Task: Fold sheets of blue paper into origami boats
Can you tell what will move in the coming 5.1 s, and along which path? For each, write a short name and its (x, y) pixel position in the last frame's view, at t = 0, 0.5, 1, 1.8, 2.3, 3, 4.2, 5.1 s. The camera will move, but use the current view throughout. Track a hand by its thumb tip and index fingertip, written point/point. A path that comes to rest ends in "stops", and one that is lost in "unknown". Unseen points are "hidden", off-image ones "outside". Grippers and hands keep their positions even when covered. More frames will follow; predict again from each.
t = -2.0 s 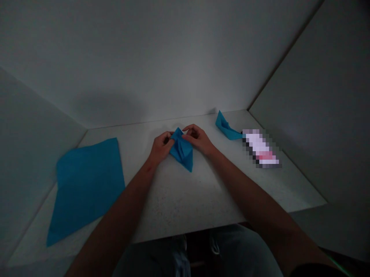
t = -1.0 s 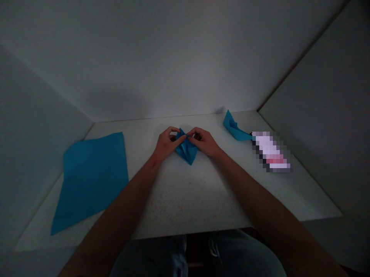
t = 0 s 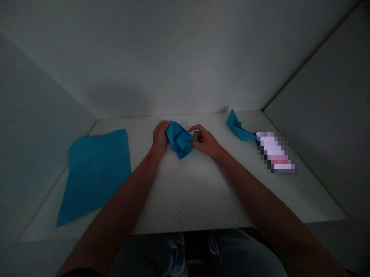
blue paper boat / creased sheet: (180, 140) (190, 131) (184, 128) (188, 135) (196, 133) (191, 127) (174, 120) (95, 166)
left hand: (168, 120)/(169, 126) (188, 131)/(178, 127) (176, 123)/(175, 127) (179, 129)/(177, 135) (188, 131)/(184, 137) (161, 117)/(162, 123) (133, 116)/(135, 124) (76, 204)/(53, 218)
right hand: (190, 141)/(189, 132) (199, 132)/(199, 123) (195, 138)/(194, 119) (193, 133)/(193, 128) (201, 123)/(202, 129) (225, 116)/(221, 122) (198, 128)/(200, 131) (197, 126)/(198, 129)

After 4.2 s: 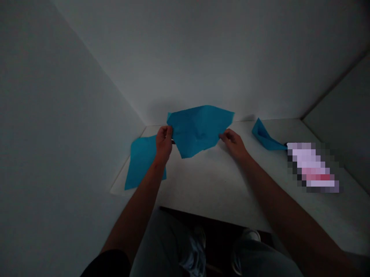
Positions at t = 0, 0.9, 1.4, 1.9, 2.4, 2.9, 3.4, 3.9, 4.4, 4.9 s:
blue paper boat / creased sheet: (198, 129) (146, 157) (152, 159) (160, 164) (153, 160) (147, 162) stops
blue paper boat / creased sheet: (266, 138) (266, 138) (266, 138) (266, 138) (266, 138) (266, 136) (221, 122) (209, 131) (218, 135) (212, 142)
left hand: (171, 126)/(171, 131) (135, 179)/(125, 184) (145, 147)/(136, 145) (160, 154)/(152, 143) (159, 147)/(160, 141) (266, 146)/(267, 141) (219, 132)/(223, 133) (213, 143)/(213, 139) (212, 137)/(210, 132) (211, 134)/(210, 134)

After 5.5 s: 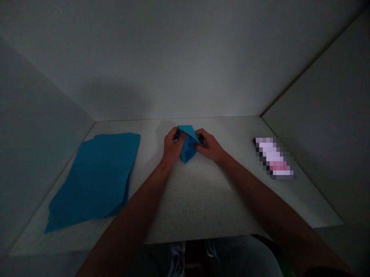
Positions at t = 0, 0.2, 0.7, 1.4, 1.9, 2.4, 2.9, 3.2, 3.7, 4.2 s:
blue paper boat / creased sheet: (188, 143) (187, 138) (190, 140) (194, 135) (200, 135) (192, 132) (188, 130) (191, 133) (198, 135) (197, 136)
left hand: (186, 130)/(185, 131) (182, 128)/(181, 129) (180, 127)/(178, 128) (175, 127)/(174, 131) (201, 145)/(181, 133) (186, 129)/(183, 135) (179, 126)/(177, 132) (173, 127)/(173, 134) (193, 140)/(188, 143) (186, 131)/(184, 135)
right hand: (194, 147)/(195, 140) (196, 142)/(194, 134) (198, 141)/(193, 135) (205, 130)/(204, 125) (205, 127)/(207, 123) (202, 131)/(204, 123) (201, 136)/(200, 126) (203, 135)/(203, 125) (194, 138)/(199, 132) (207, 129)/(208, 135)

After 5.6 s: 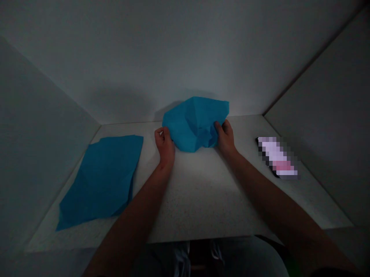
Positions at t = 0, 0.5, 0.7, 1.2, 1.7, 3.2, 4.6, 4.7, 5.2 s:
blue paper boat / creased sheet: (195, 124) (180, 127) (183, 131) (181, 131) (105, 133) (109, 171) (187, 170) (188, 176) (190, 182)
left hand: (165, 126)/(165, 130) (148, 125)/(142, 130) (166, 138)/(160, 142) (159, 149)/(157, 152) (78, 171)/(75, 180) (123, 190)/(102, 179) (204, 212)/(188, 178) (195, 213)/(184, 180) (189, 233)/(184, 194)
right hand: (216, 122)/(214, 120) (206, 128)/(204, 127) (205, 130)/(204, 131) (211, 126)/(206, 128) (209, 125)/(205, 127) (202, 131)/(202, 133) (219, 177)/(220, 154) (217, 180)/(219, 155) (211, 185)/(207, 169)

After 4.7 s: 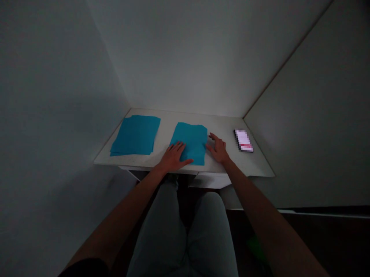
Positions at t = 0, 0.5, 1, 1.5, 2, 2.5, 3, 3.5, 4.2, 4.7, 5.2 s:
blue paper boat / creased sheet: (189, 142) (189, 146) (193, 148) (195, 151) (195, 152) (194, 151) (198, 156) (197, 160) (197, 146) (195, 147) (194, 150)
left hand: (191, 160)/(186, 145) (186, 168)/(185, 152) (185, 172)/(188, 154) (185, 165)/(188, 155) (185, 165)/(186, 151) (185, 163)/(184, 150) (181, 181)/(188, 154) (177, 169)/(187, 156) (180, 152)/(178, 149) (181, 155)/(185, 149) (182, 156)/(182, 146)
right hand: (206, 145)/(209, 134) (202, 150)/(201, 143) (203, 149)/(206, 141) (203, 148)/(207, 140) (203, 148)/(206, 140) (204, 147)/(202, 142) (207, 169)/(205, 147) (214, 184)/(208, 155) (212, 153)/(210, 148) (205, 160)/(200, 150) (204, 168)/(200, 155)

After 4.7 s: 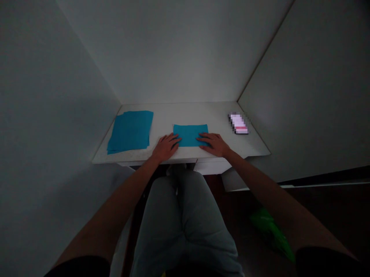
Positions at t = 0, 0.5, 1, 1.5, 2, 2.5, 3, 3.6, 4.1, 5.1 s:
blue paper boat / creased sheet: (191, 135) (190, 139) (188, 142) (191, 140) (191, 143) (189, 143) (190, 145) (189, 141) stops
left hand: (177, 145)/(181, 139) (178, 145)/(177, 136) (177, 145)/(176, 135) (182, 153)/(181, 139) (182, 159)/(184, 146) (180, 146)/(177, 140) (184, 150)/(184, 140) stops
right hand: (201, 146)/(196, 138) (201, 155)/(196, 143) (199, 157)/(193, 148) (201, 139)/(202, 130) (198, 145)/(197, 141) (196, 149)/(192, 143) (196, 152)/(192, 146) (197, 144)/(202, 133) (196, 144)/(202, 133) (200, 139)/(203, 136)

